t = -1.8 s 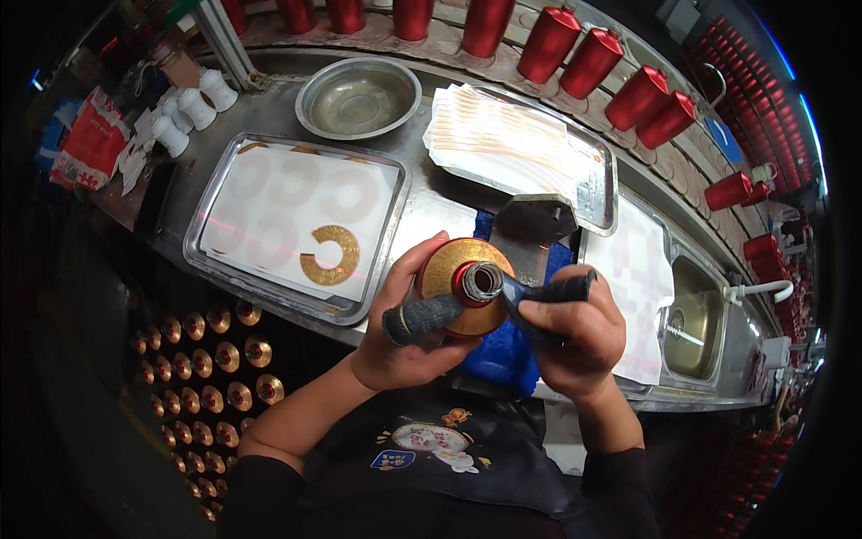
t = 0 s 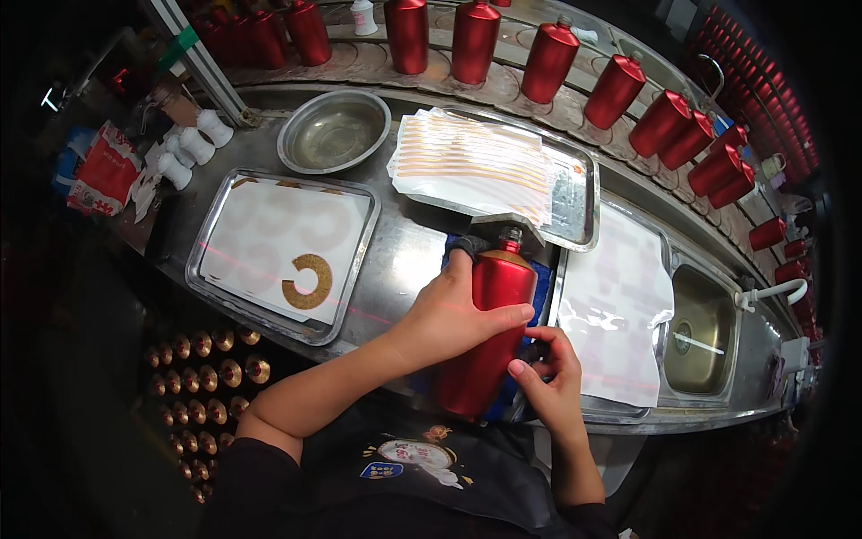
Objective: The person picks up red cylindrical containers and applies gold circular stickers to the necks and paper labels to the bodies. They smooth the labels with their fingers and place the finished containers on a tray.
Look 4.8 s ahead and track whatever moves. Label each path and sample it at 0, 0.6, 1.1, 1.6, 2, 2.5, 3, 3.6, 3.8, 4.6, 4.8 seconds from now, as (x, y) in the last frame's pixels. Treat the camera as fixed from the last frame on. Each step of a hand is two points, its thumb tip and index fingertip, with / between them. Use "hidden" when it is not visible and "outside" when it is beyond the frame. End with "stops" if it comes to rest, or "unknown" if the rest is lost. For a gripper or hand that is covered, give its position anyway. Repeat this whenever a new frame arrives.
dark flat scraper: hidden (544, 393) hidden hidden hidden (517, 460) (514, 458) (513, 462) stops
left hand: (526, 308)/(469, 272) (396, 173)/(368, 171) (570, 207)/(549, 173) (460, 394)/(443, 361) (448, 389)/(428, 373) (444, 392)/(442, 322) (449, 385)/(435, 312) stops
right hand: (512, 364)/(526, 332) (546, 359)/(549, 329) (572, 244)/(553, 198) (523, 417)/(530, 419) (513, 407)/(517, 413) (510, 409)/(513, 416) (510, 409)/(513, 416) stops

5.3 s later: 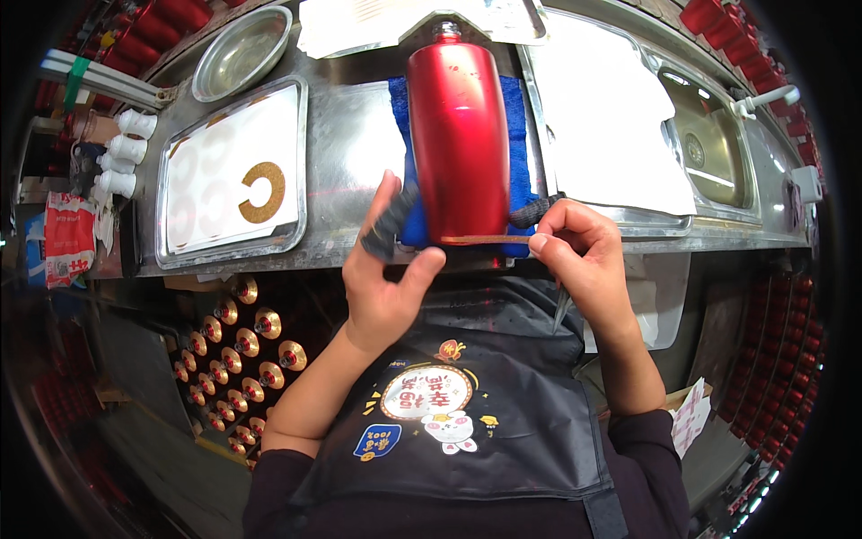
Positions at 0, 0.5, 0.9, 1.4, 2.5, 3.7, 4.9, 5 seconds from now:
left hand: (450, 254)/(409, 185) (437, 278)/(436, 247) (441, 275)/(441, 251) (473, 247)/(494, 206) (447, 262)/(473, 238) (442, 261)/(465, 238) (433, 273)/(437, 243) (435, 271)/(443, 243)
right hand: (534, 238)/(542, 247) (527, 235)/(537, 242) (523, 233)/(532, 239) (514, 239)/(520, 241) (524, 234)/(531, 239) stops

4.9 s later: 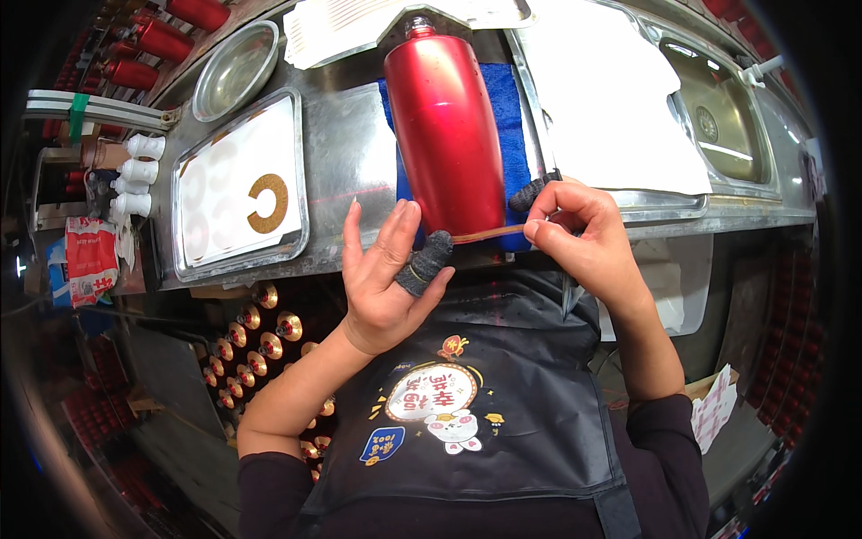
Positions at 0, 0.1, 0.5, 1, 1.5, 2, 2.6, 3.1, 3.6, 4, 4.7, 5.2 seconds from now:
thin gold decal strip: (485, 234) (487, 233) (510, 226) (475, 238) (490, 236) (474, 236) (485, 237) (476, 236) (476, 239) (466, 238) (470, 240) (461, 242)
dark flat scraper: (570, 292) (570, 292) (566, 287) (566, 303) (572, 298) (556, 296) (568, 295) (554, 296) (564, 295) (561, 290) (499, 310) (516, 307)
left hand: (437, 271)/(437, 241) (439, 269)/(442, 241) (465, 261)/(469, 237) (440, 270)/(418, 223) (440, 267)/(442, 233) (468, 240)/(446, 177) (437, 268)/(440, 238) (464, 236)/(463, 190) (432, 269)/(429, 236) (463, 259)/(472, 238) (439, 286)/(416, 237) (436, 277)/(423, 240)
right hand: (528, 230)/(537, 235) (527, 228)/(537, 234) (520, 226)/(528, 230) (524, 239)/(534, 240) (534, 231)/(544, 235) (514, 235)/(524, 233) (528, 235)/(537, 237) (510, 235)/(522, 237) (518, 235)/(527, 239) (515, 234)/(524, 234) (467, 239)/(507, 202) (489, 230)/(503, 202)

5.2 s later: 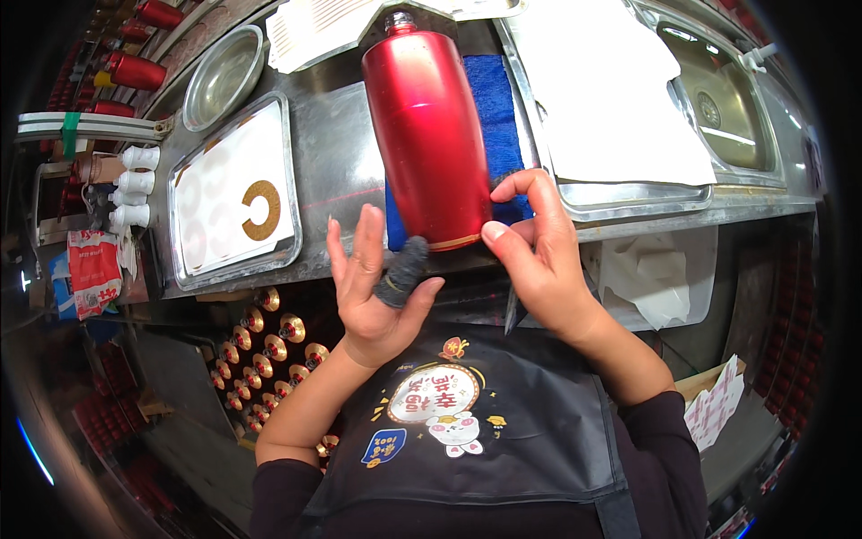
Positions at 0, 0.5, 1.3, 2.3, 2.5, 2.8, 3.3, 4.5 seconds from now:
thin gold decal strip: (455, 244) (467, 239) (442, 246) (427, 247) (438, 243) (463, 236) (451, 243) (449, 244)
left hand: (432, 279)/(417, 242) (426, 275)/(419, 244) (426, 281)/(416, 249) (433, 265)/(456, 236) (458, 263)/(479, 237) (415, 261)/(408, 203) (463, 239)/(396, 160) (443, 234)/(420, 169)
right hand: (483, 231)/(498, 201) (447, 244)/(495, 186) (468, 230)/(497, 193) (495, 234)/(493, 199) (518, 231)/(509, 193) (487, 285)/(462, 265) (513, 275)/(501, 248) (578, 186)/(573, 154)

